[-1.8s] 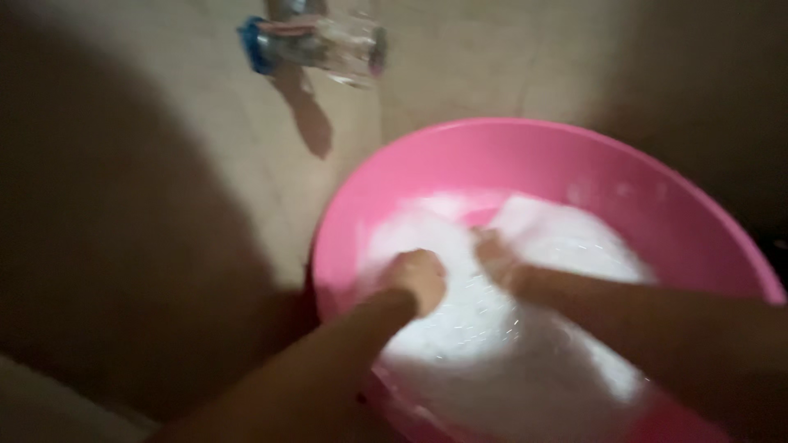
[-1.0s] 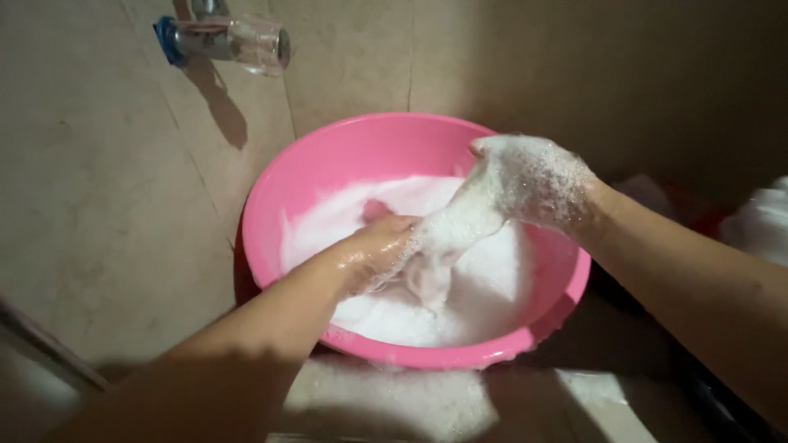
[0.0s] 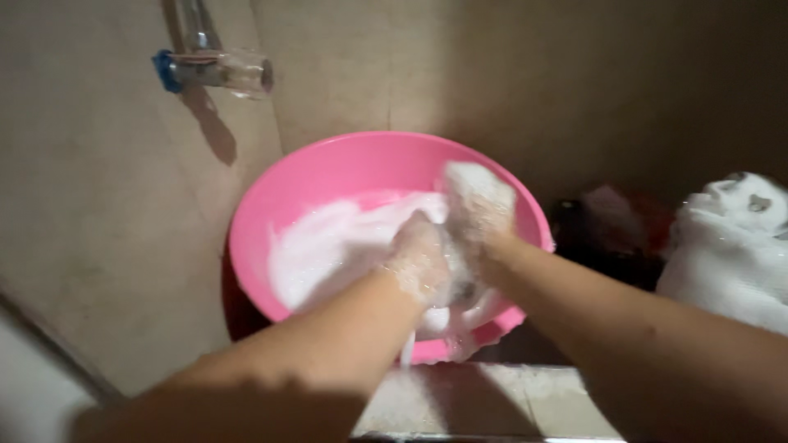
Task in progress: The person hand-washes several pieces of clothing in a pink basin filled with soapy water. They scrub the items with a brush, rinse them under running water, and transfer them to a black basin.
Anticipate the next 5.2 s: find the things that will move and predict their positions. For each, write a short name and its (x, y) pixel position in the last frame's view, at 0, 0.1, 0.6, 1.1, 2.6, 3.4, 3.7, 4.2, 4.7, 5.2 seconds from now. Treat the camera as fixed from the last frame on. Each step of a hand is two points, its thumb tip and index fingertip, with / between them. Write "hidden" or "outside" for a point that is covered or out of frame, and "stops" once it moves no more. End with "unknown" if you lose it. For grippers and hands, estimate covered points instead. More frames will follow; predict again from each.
white sock with gray print: (458, 252) (430, 234) (487, 209) (516, 205) (472, 203) (407, 228) (440, 243) (406, 223) (432, 255) (417, 269)
left hand: (459, 206)/(464, 218) (459, 210)/(463, 221) (424, 262)/(421, 261) (429, 267)/(445, 277) (452, 263)/(455, 253) (415, 217)/(424, 221) (409, 210)/(415, 217) (371, 190)/(377, 199) (413, 235)/(425, 242) (395, 243)/(389, 241)
right hand: (439, 186)/(445, 188) (433, 175)/(435, 189) (542, 118)/(532, 136) (519, 123)/(514, 154) (472, 203)/(453, 196) (377, 227)/(377, 240) (436, 209)/(442, 209) (422, 255)/(420, 260) (403, 182)/(386, 197) (434, 209)/(432, 216)

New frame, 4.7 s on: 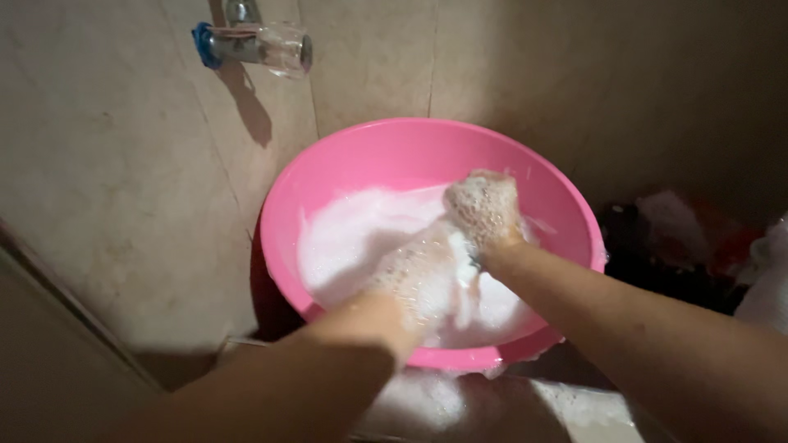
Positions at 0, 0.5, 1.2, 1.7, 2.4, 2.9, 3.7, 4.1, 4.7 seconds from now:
white sock with gray print: (463, 252) (446, 265) (423, 205) (464, 236) (457, 200) (455, 293) (427, 185) (461, 219) (474, 229)
left hand: (444, 230)/(456, 238) (425, 238)/(419, 234) (388, 191)/(396, 194) (456, 203)/(468, 213) (471, 206)/(480, 214) (436, 278)/(430, 287) (414, 185)/(454, 190) (451, 193)/(458, 196) (446, 191)/(461, 210)
right hand: (440, 175)/(420, 189) (469, 204)/(465, 211) (473, 223)/(457, 228) (465, 216)/(471, 199) (428, 190)/(457, 186) (498, 243)/(489, 253) (409, 172)/(413, 192) (471, 195)/(457, 206) (464, 189)/(466, 194)

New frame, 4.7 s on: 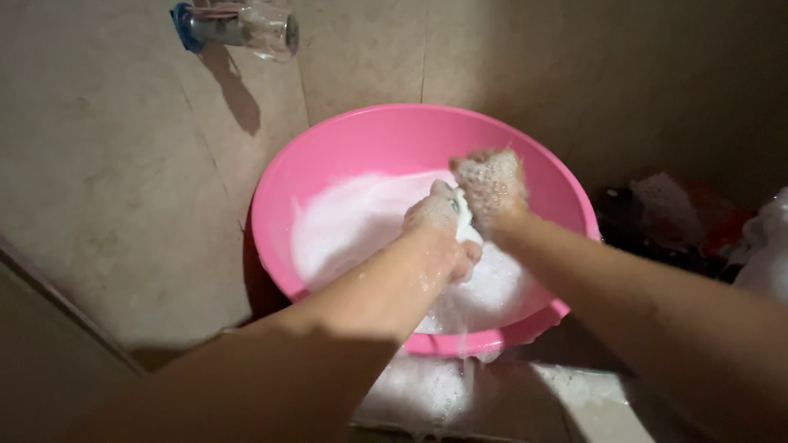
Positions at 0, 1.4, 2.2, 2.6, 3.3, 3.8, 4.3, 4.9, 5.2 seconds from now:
pink plastic basin: (424, 229) (424, 229) (424, 229) (424, 229) (424, 229) (423, 235) (424, 232) (482, 194) (483, 184)
white sock with gray print: (464, 219) (520, 212) (682, 199) outside hidden hidden hidden hidden hidden
left hand: (436, 181)/(451, 200) (530, 179)/(539, 168) (702, 121)/(691, 128) outside (617, 183)/(609, 124) (310, 244)/(266, 201) (298, 260)/(263, 251) (338, 256)/(333, 257) (344, 255)/(339, 258)
right hand: (453, 179)/(456, 184) (497, 247)/(473, 247) (682, 235)/(668, 194) outside (647, 182)/(656, 158) (577, 227)/(550, 214) (585, 242)/(577, 204) (630, 122)/(669, 90) (624, 99)/(642, 78)

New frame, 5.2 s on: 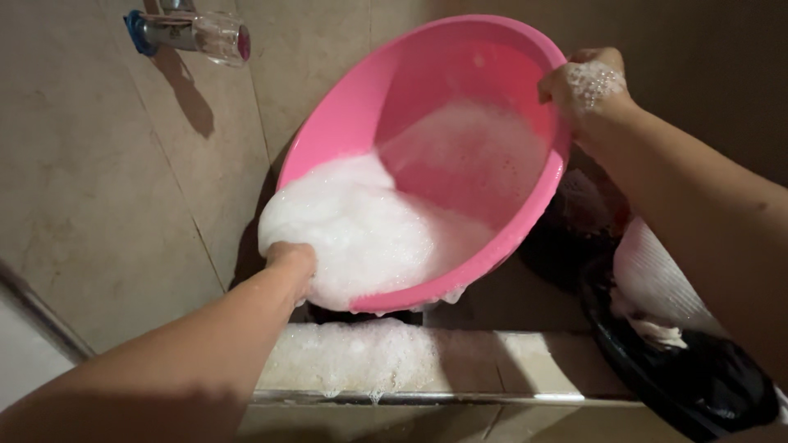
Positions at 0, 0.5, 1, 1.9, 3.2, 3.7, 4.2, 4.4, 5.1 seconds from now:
pink plastic basin: (422, 169) (417, 156) (414, 149) (415, 160) (467, 145) (490, 125) (492, 107) (460, 144) (399, 208)
left hand: (306, 254)/(302, 258) (306, 251)/(308, 259) (306, 249)/(307, 251) (309, 261)/(316, 259) (346, 123)/(333, 114) (329, 148)/(317, 148) (322, 151)/(312, 153) (307, 162)/(299, 163) (262, 222)/(258, 216)
right hand: (539, 88)/(553, 70) (529, 68)/(546, 42) (519, 59)/(526, 40) (530, 82)/(538, 50) (544, 289)/(544, 269) (545, 258)/(562, 250) (548, 232)/(563, 234) (550, 228)/(565, 233) (541, 215)/(550, 229)

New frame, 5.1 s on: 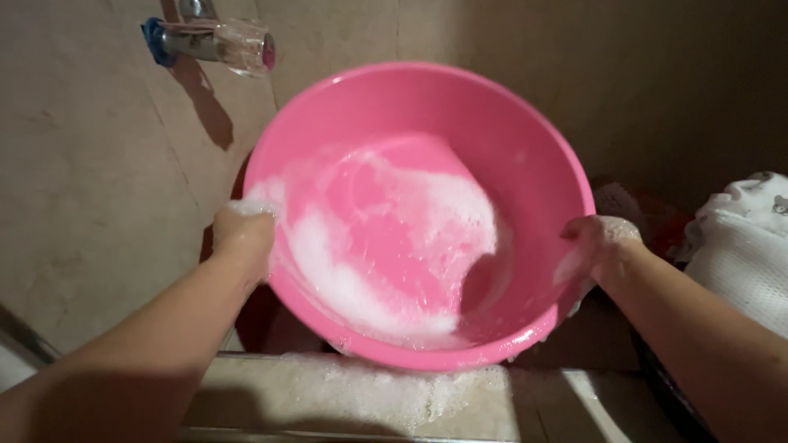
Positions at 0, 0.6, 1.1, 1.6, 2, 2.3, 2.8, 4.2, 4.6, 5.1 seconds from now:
pink plastic basin: (419, 217) (404, 229) (393, 232) (393, 232) (393, 232) (393, 232) (393, 232) (393, 232) (404, 210) (385, 228)
clear faucet knob: (248, 48) (248, 48) (248, 48) outside outside outside outside (211, 8) stops
left hand: (269, 220)/(265, 212) (256, 223)/(251, 220) (308, 194)/(297, 188) (308, 187)/(311, 193) (307, 189)/(313, 193) (307, 186)/(309, 197) (345, 185)/(340, 190) (456, 181)/(460, 194) (283, 209)/(250, 188) (233, 168)/(236, 184)
right hand: (566, 231)/(573, 245) (554, 221)/(550, 232) outside/(246, 30) (246, 14)/outside (248, 25)/outside (224, 11)/outside (206, 0)/outside (458, 148)/(452, 160) (550, 203)/(554, 209) (558, 187)/(556, 197)

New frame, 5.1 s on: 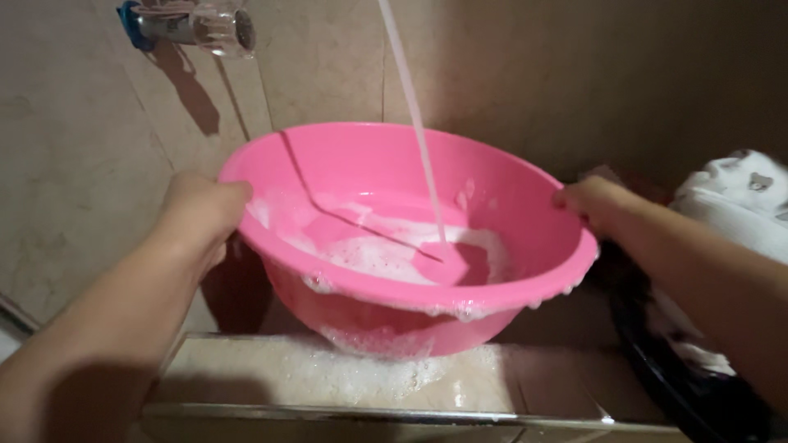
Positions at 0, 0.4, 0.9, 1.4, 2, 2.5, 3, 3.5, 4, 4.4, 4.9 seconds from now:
pink plastic basin: (404, 234) (406, 235) (442, 207) (460, 235) (517, 178) (495, 175) (511, 140) (476, 169) (489, 192) (477, 221) (503, 235)
left hand: (247, 187)/(249, 202) (254, 193)/(255, 199) (283, 168)/(280, 153) (282, 142)/(291, 138) (351, 271)/(352, 265) (340, 247)/(332, 228) (336, 201)/(320, 184) (322, 198)/(312, 183) (287, 167)/(285, 176) (276, 134)/(274, 157) (288, 171)/(292, 192)
right hand: (554, 200)/(553, 209) (564, 208)/(567, 214) (609, 170)/(616, 179) (600, 174)/(600, 186) (645, 79)/(650, 56) (631, 176)/(646, 170) (580, 226)/(579, 223) (589, 222)/(588, 217) (629, 177)/(626, 181) (611, 195)/(606, 196) (635, 160)/(635, 163)

